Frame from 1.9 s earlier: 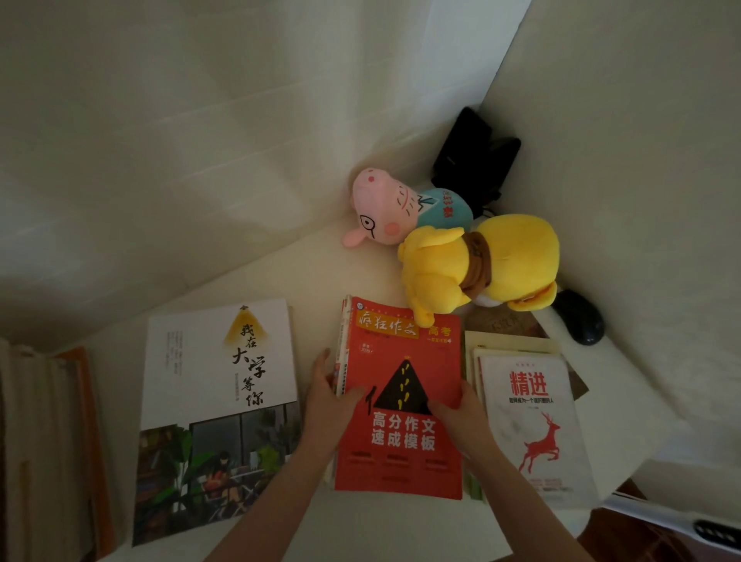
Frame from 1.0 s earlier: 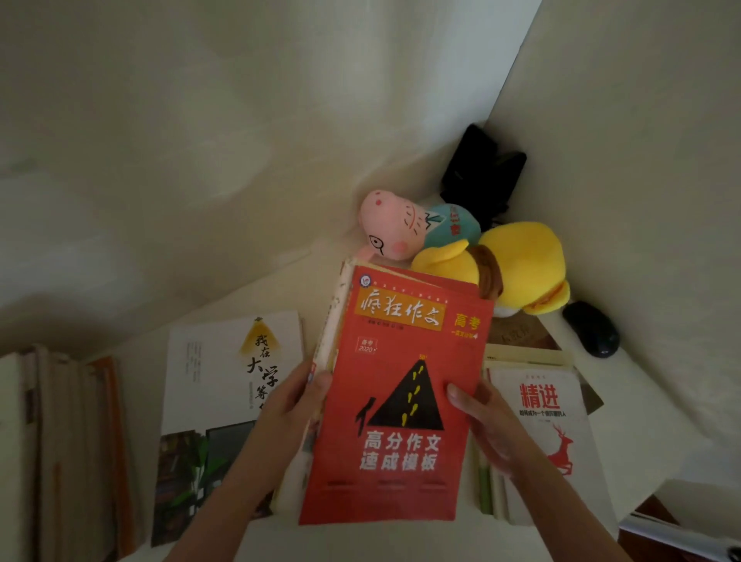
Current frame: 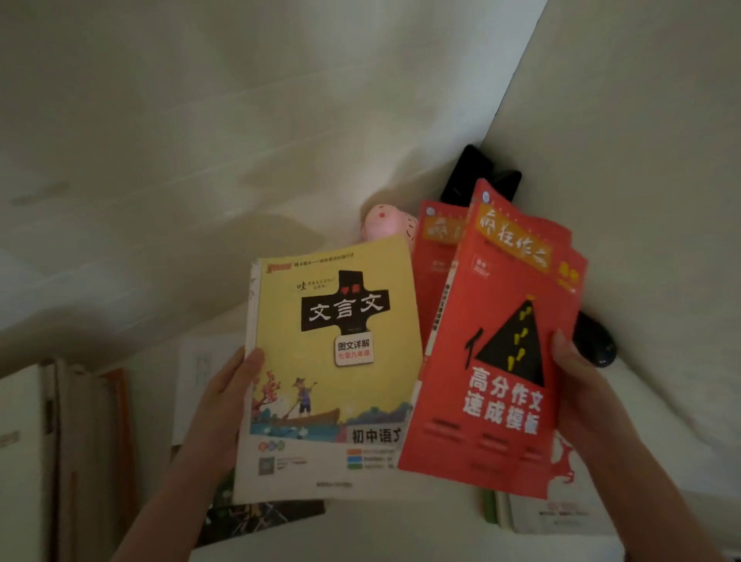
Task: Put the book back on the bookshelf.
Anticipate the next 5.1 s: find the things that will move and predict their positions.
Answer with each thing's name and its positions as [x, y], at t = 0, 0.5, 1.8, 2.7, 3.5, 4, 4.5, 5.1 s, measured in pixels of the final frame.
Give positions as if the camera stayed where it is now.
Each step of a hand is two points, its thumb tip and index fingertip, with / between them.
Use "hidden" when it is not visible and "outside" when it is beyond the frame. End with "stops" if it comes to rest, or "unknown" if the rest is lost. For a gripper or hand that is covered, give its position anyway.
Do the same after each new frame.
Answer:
red essay books: [496, 345] [477, 345] [381, 350] [435, 384] [429, 395] [408, 381] [399, 441] [403, 445]
yellow classical Chinese book: [333, 373] [314, 349] [292, 361] [435, 340] [433, 356] [411, 286] hidden hidden
left hand: [266, 354]/[277, 358] [251, 324]/[260, 326] [337, 326]/[328, 321] [399, 398]/[378, 349] [392, 397]/[368, 363] [383, 365]/[353, 339] [375, 414]/[346, 394] [362, 419]/[332, 386]
right hand: [551, 335]/[514, 329] [537, 320]/[507, 312] [424, 329]/[441, 302] [456, 399]/[467, 369] [438, 410]/[453, 379] [434, 393]/[451, 357] [419, 437]/[434, 403] [419, 433]/[445, 406]

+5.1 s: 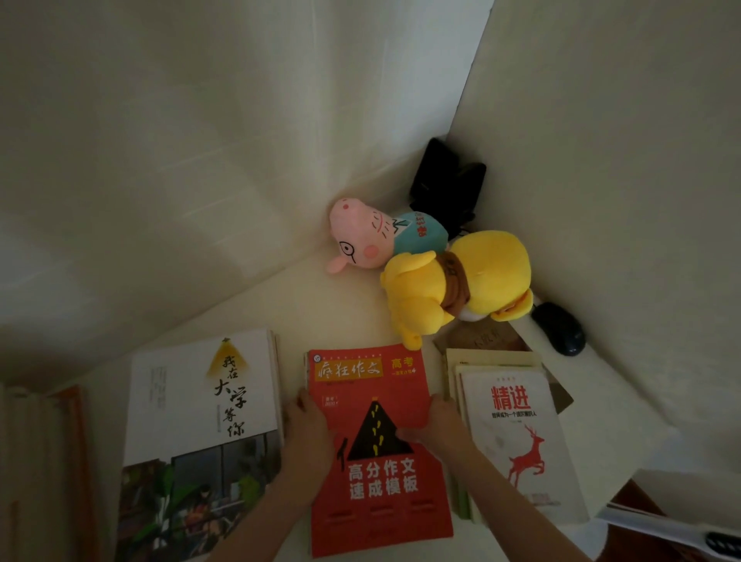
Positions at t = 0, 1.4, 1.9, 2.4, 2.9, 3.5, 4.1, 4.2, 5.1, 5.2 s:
thin brown book: [498, 341] [529, 340] [651, 354] [616, 429] [602, 441] [582, 406] [561, 369] [565, 370] [696, 405] [680, 425]
book stack with red deer cover: [522, 444] [522, 444] [531, 450] [524, 473] [519, 431] [543, 452] [521, 452] [522, 456] [579, 444] [574, 454]
cream and green book: [486, 358] [486, 358] [486, 358] [486, 358] [507, 511] [458, 467] [490, 374] stops
left hand: [335, 423]/[304, 390] [460, 395]/[444, 354] [482, 429]/[483, 405] [505, 438]/[471, 414] [484, 398]/[474, 381] [506, 407]/[480, 390] [503, 432]/[454, 391] [509, 433]/[469, 402] [519, 448]/[524, 392] [517, 451]/[519, 401]
right hand: [394, 432]/[421, 403] [515, 346]/[523, 349] [617, 329]/[628, 339] [592, 400]/[592, 408] [596, 427]/[587, 427] [588, 411]/[547, 419] [533, 438]/[552, 423] [526, 434]/[546, 418] [552, 458]/[570, 423] [546, 467]/[577, 423]

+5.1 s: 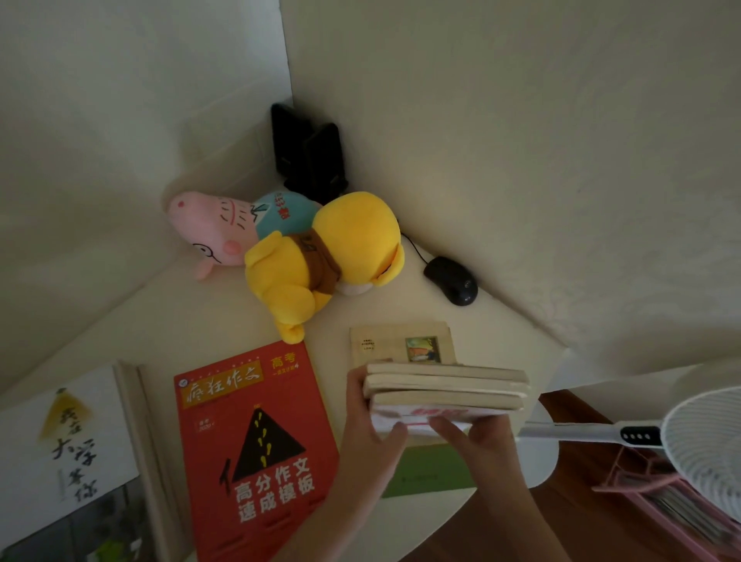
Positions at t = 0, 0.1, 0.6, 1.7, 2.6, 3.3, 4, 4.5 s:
red essay books: [259, 450] [259, 450] [259, 450] [259, 450] [230, 466] outside stops
thin brown book: [446, 370] [447, 390] hidden hidden hidden hidden hidden hidden
book stack with red deer cover: [443, 406] [445, 416] [416, 413] [414, 412] stops
left hand: [397, 422]/[387, 365] [398, 425]/[389, 374] [402, 407]/[379, 369] [379, 411]/[345, 368] [149, 436]/[145, 408] outside outside outside
right hand: [430, 423]/[450, 381] [433, 431]/[458, 379] [434, 410]/[452, 376] [423, 403]/[440, 378] [213, 451]/[205, 408] outside outside outside

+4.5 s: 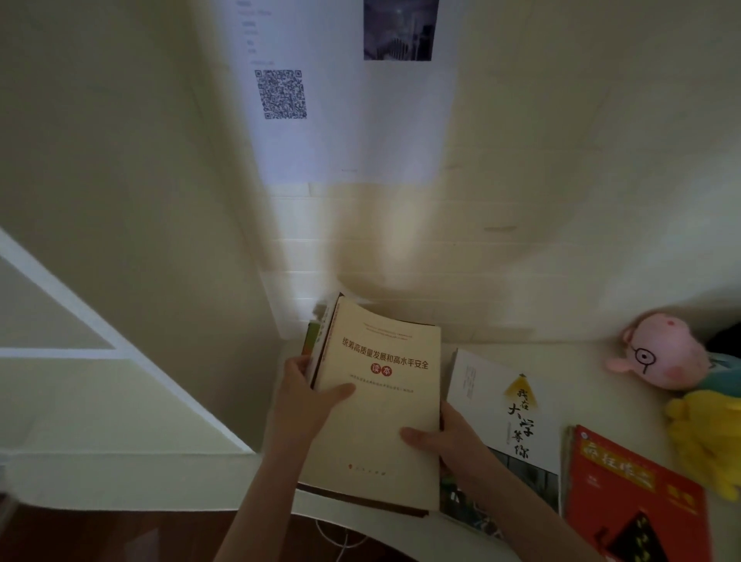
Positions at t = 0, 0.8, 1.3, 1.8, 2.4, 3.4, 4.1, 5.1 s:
book stack with cream cover and red title: [375, 408] [419, 420] [663, 534] outside [653, 561] outside [664, 561] [672, 553]
left hand: [353, 387]/[315, 359] [394, 397]/[361, 366] [620, 505]/[577, 452] [625, 547]/[579, 491] [603, 496]/[567, 484] [602, 537]/[568, 474] [629, 543]/[578, 470] [611, 494]/[596, 452]
right hand: [396, 437]/[404, 401] [446, 440]/[457, 413] outside/[686, 536] outside [681, 558]/[702, 554] [678, 554]/[696, 549] [664, 505]/[699, 478] [588, 440]/[591, 415]

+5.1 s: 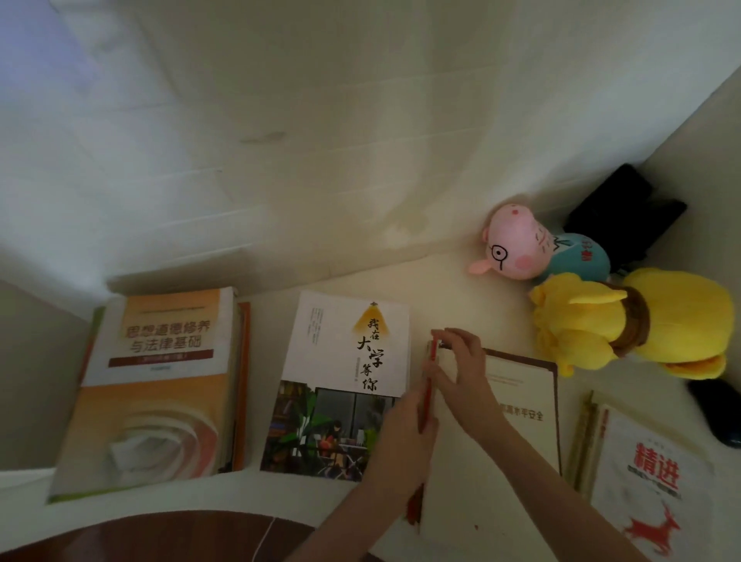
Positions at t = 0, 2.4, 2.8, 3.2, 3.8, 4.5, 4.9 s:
book stack with orange and white cover: [153, 394] [161, 417] [159, 416] [156, 415] [144, 408] stops
left hand: [438, 411]/[431, 371] [91, 358]/[117, 381] [101, 368]/[127, 388] [112, 330]/[106, 305] [304, 372]/[281, 346] [322, 371]/[292, 357] [320, 354]/[297, 328]
right hand: [427, 360]/[432, 333] [152, 412]/[225, 367] [152, 404]/[214, 371] [233, 366]/[264, 333] [356, 390]/[407, 355] [363, 393]/[401, 370] [384, 391]/[420, 368]

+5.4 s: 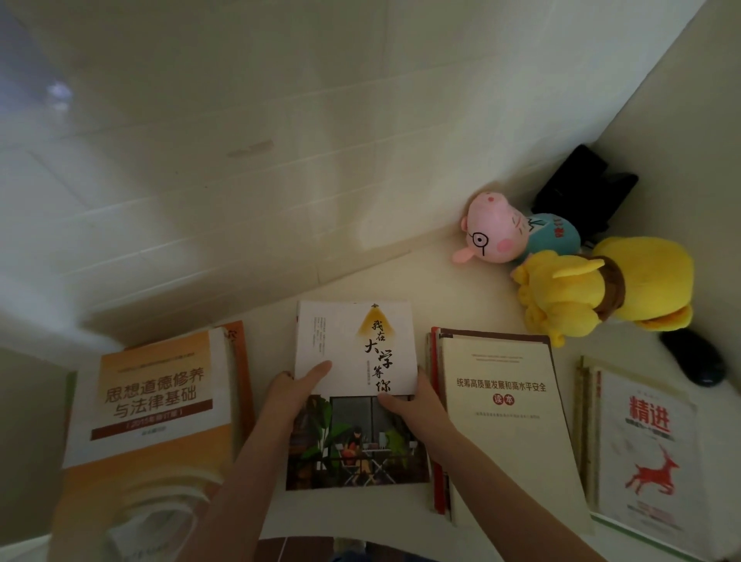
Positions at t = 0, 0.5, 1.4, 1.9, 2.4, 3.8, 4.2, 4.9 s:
white books with yellow lamp cover: [357, 394] [359, 395] [370, 389] [361, 346] [367, 357] hidden hidden hidden
left hand: [329, 363]/[309, 376] [350, 367]/[322, 374] [346, 371]/[311, 338] [325, 348]/[277, 317] [322, 366]/[256, 328] unknown
right hand: [376, 396]/[399, 367] [382, 404]/[403, 364] [390, 403]/[409, 360] [408, 364]/[454, 305] [400, 364]/[446, 315] unknown

